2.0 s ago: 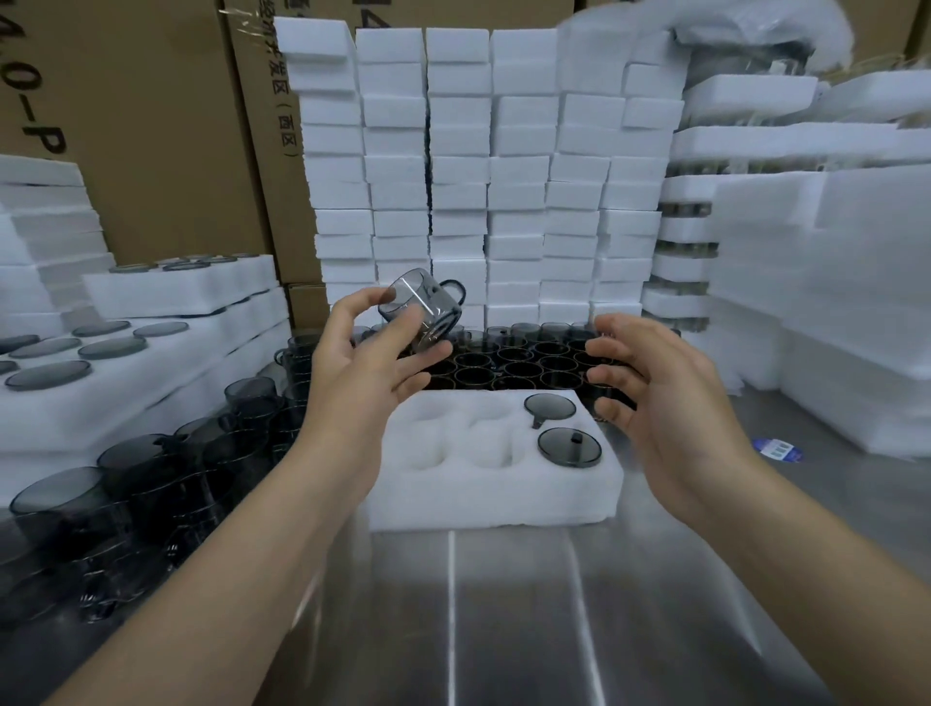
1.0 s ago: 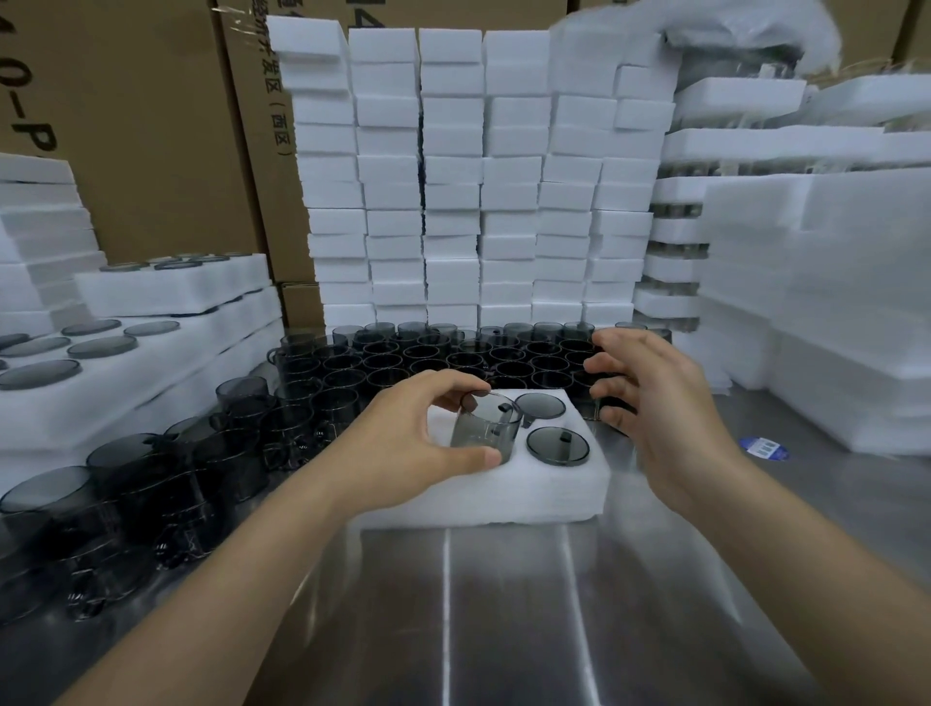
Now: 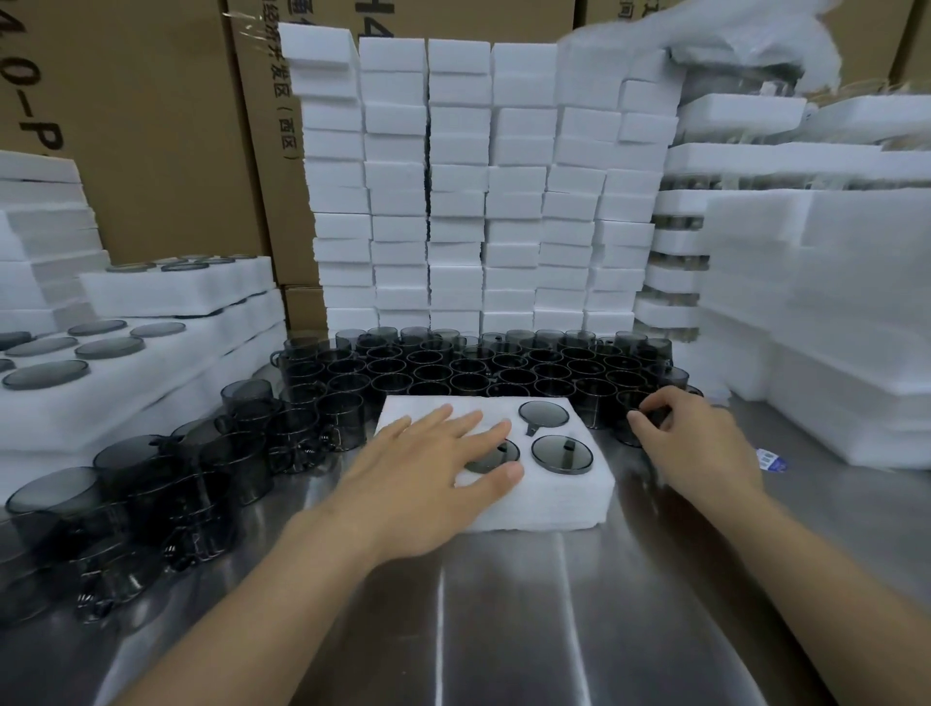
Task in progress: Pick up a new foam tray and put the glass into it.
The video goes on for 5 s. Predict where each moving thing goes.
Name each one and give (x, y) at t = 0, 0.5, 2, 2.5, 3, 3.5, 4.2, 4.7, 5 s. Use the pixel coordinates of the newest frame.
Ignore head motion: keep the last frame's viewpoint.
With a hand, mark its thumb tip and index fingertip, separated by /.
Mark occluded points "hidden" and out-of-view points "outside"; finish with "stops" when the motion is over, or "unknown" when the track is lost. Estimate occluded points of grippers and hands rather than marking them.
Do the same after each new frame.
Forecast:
smoky glass mug: (640, 418) (624, 346) (527, 322) (551, 291) (525, 308) (501, 356) (500, 336) (537, 345) (505, 364)
left hand: (521, 461)/(515, 413) (519, 402)/(515, 355) (501, 340)/(487, 313) (508, 368)/(513, 261) (528, 355)/(479, 259) (510, 391)/(473, 310) (503, 373)/(469, 297) (460, 360)/(476, 290) (504, 372)/(486, 314)
right hand: (631, 407)/(636, 406) (623, 365)/(619, 360) (529, 368)/(565, 295) (604, 318)/(594, 305) (533, 364)/(527, 403) (557, 344)/(543, 341) (523, 391)/(544, 288) (526, 386)/(534, 316) (514, 408)/(519, 313)

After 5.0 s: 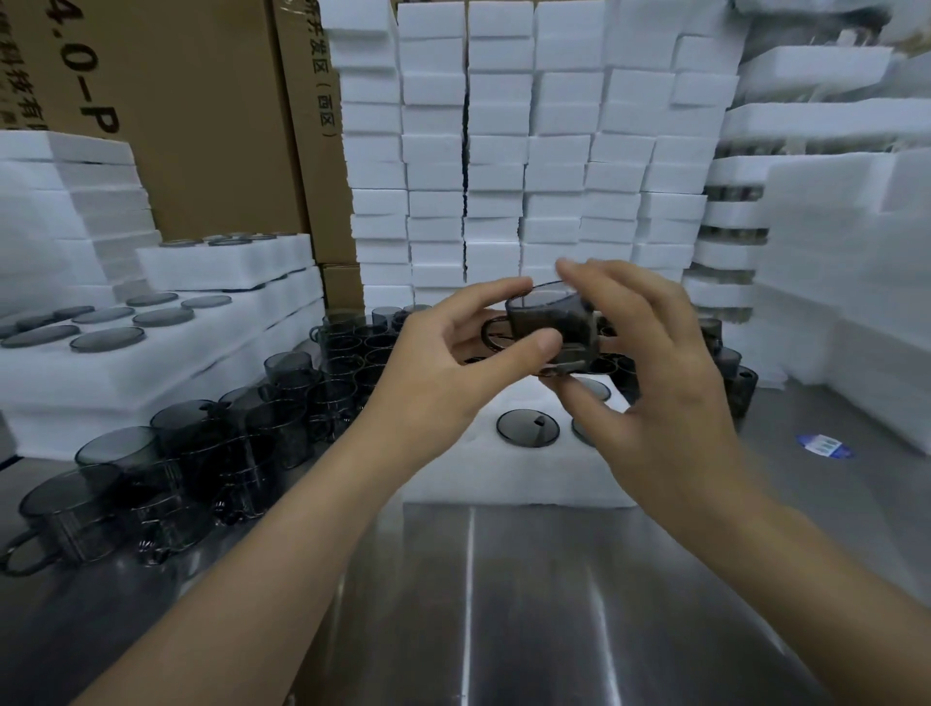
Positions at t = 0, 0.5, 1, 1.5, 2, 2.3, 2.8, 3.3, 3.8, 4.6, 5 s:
smoky glass mug: (550, 329) (514, 358) (516, 363) (538, 381) stops
smoky glass mug: hidden hidden hidden (713, 385) (713, 385) (722, 392) (732, 384) (627, 268) (615, 236) (583, 254) (641, 258)
left hand: (548, 338)/(529, 280) (552, 372)/(484, 358) (557, 380)/(488, 361) (582, 390)/(568, 334) (563, 387)/(551, 350) (595, 407)/(555, 356) (586, 401)/(562, 363) (633, 308)/(613, 237) (593, 230)/(608, 255) (539, 224)/(605, 287) (607, 227)/(638, 266)
right hand: (556, 378)/(566, 274) (584, 380)/(593, 295) (609, 363)/(612, 300) (705, 408)/(710, 353) (697, 417)/(724, 367) (709, 421)/(728, 377) (715, 383)/(734, 379) (637, 321)/(639, 290) (613, 324)/(665, 233) (589, 340)/(623, 264) (619, 307)/(672, 257)

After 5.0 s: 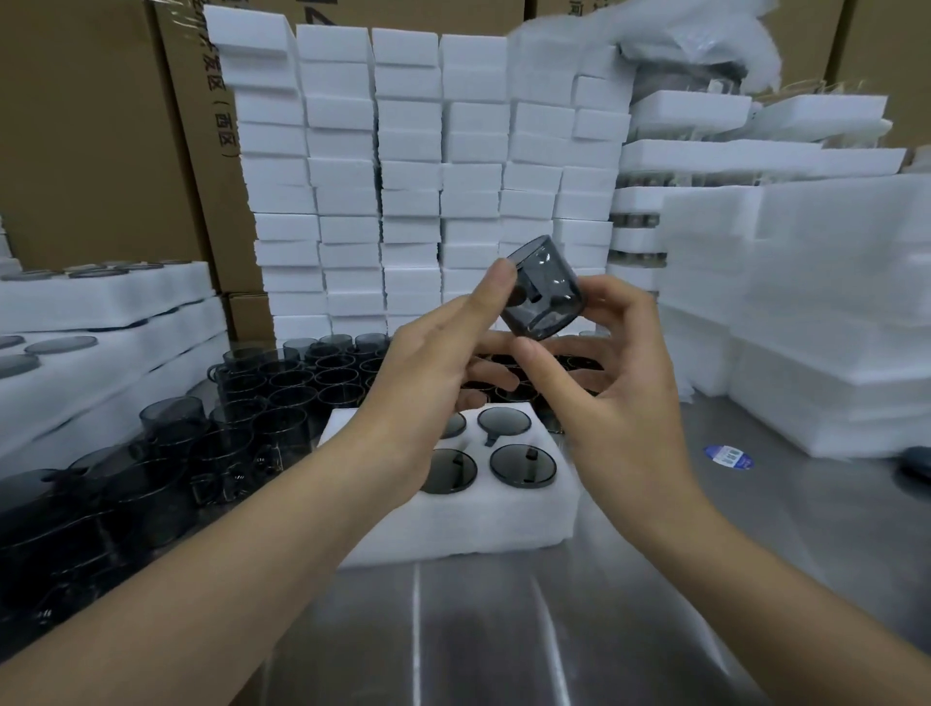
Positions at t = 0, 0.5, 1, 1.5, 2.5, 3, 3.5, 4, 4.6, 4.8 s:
smoky glass mug: (540, 288) (524, 278) (528, 310) (422, 293) (359, 454) (362, 475) stops
left hand: (503, 257)/(541, 295) (522, 321)/(487, 246) (554, 354)/(527, 267) (445, 291)/(399, 220) (397, 484)/(361, 426) (437, 445)/(421, 372) (303, 392)/(321, 387) (259, 435)/(238, 449) outside/(35, 496) (53, 634)/(78, 483)
right hand: (523, 339)/(572, 286) (563, 305)/(487, 331) (562, 322)/(480, 338) (593, 314)/(533, 380) (557, 399)/(543, 439) (556, 403)/(544, 441) (556, 399)/(538, 428) (550, 408)/(547, 448) (548, 407)/(541, 438) (549, 408)/(541, 439)

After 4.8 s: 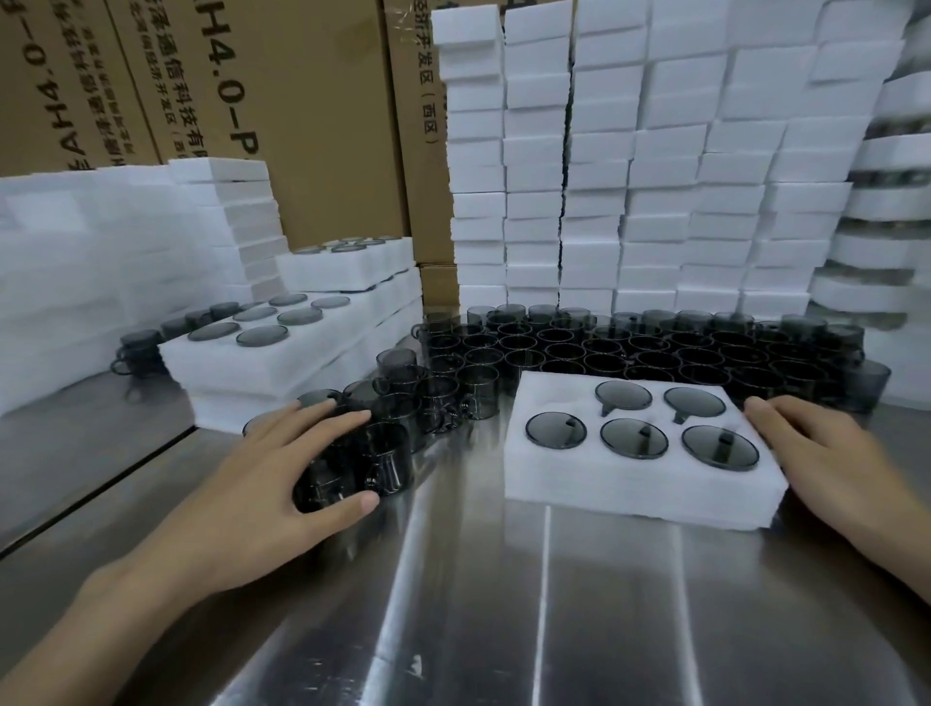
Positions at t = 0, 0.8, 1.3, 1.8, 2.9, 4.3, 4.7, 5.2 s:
smoky glass mug: hidden hidden (462, 395) (627, 72) (609, 172) (645, 208) (610, 214) (622, 180)
left hand: (370, 495)/(368, 401) (485, 440)/(473, 407) (480, 374)/(480, 385) (631, 118)/(570, 17) (599, 142)/(643, 211) (671, 175)/(632, 193) (645, 222)/(599, 178) (605, 222)/(602, 150)
right hand: (748, 395)/(733, 425) (747, 399)/(737, 437) (747, 401)/(742, 447) (741, 406)/(742, 449) (732, 410)/(729, 444) (701, 331)/(741, 268) (618, 246)/(631, 176) (632, 222)/(653, 127)

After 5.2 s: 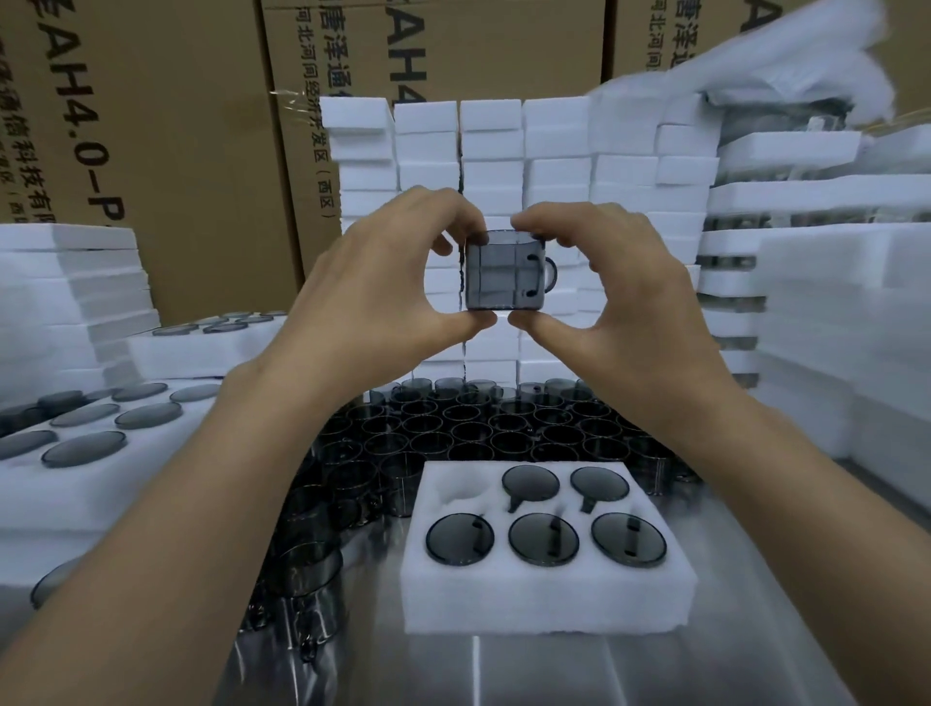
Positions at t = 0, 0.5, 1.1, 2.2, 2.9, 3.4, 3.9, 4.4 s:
smoky glass mug: (460, 539) (460, 539) (460, 539) (460, 539) (460, 539) (460, 539) (460, 539) (410, 476)
smoky glass mug: (505, 271) (523, 285) (531, 289) (463, 463) (451, 495) (455, 491) (459, 488) (464, 484)
left hand: (492, 311)/(483, 242) (497, 329)/(494, 253) (535, 327)/(548, 255) (490, 487)/(461, 441) (558, 463)/(524, 405) (567, 513)/(519, 433) (552, 477)/(521, 429) (513, 495)/(482, 467)
right hand: (519, 312)/(528, 223) (520, 331)/(546, 257) (540, 318)/(548, 235) (546, 437)/(547, 449) (552, 432)/(553, 453) (554, 430)/(559, 457) (611, 431)/(602, 445) (608, 473)/(610, 500)

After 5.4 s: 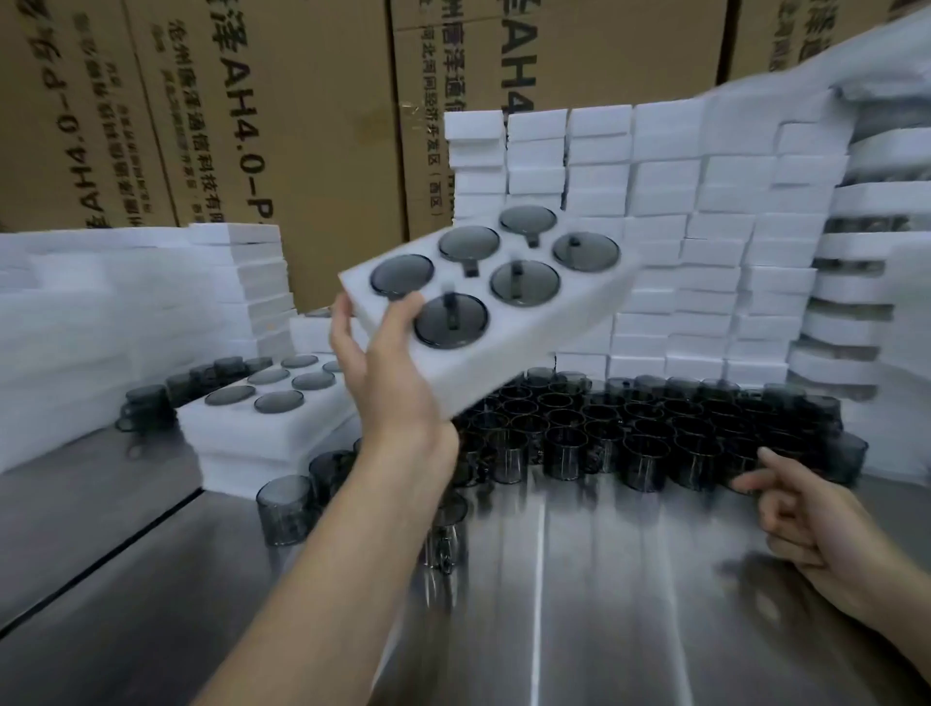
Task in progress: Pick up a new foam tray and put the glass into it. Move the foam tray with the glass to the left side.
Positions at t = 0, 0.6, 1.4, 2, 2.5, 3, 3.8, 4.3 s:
white foam tray: (487, 306) (263, 354) (274, 353) (272, 365) stops
smoky glass mug: (524, 282) (304, 327) (315, 325) (309, 336) stops
smoky glass mug: (468, 243) (256, 320) (269, 321) (263, 335) stops
smoky glass mug: (451, 320) (258, 342) (277, 331) (271, 352) stops
smoky glass mug: (402, 275) (207, 333) (218, 328) (220, 349) (220, 349) (220, 349) (220, 349) hidden
smoky glass mug: (287, 509) (287, 509) (287, 509) (287, 509) (315, 514) (336, 508) (687, 257) (653, 228)
left hand: (423, 300)/(362, 284) (227, 327)/(148, 348) (241, 322)/(169, 349) (290, 439)/(300, 400) (334, 521)/(349, 486) (354, 523)/(341, 447) (689, 297)/(649, 222) (659, 261)/(636, 216)
right hand: (761, 451)/(737, 486) (732, 464)/(716, 481) (729, 470)/(713, 487) (725, 479)/(708, 493) (725, 479)/(710, 494) (689, 500)/(690, 523) (573, 532)/(573, 533) (575, 531)/(570, 531)

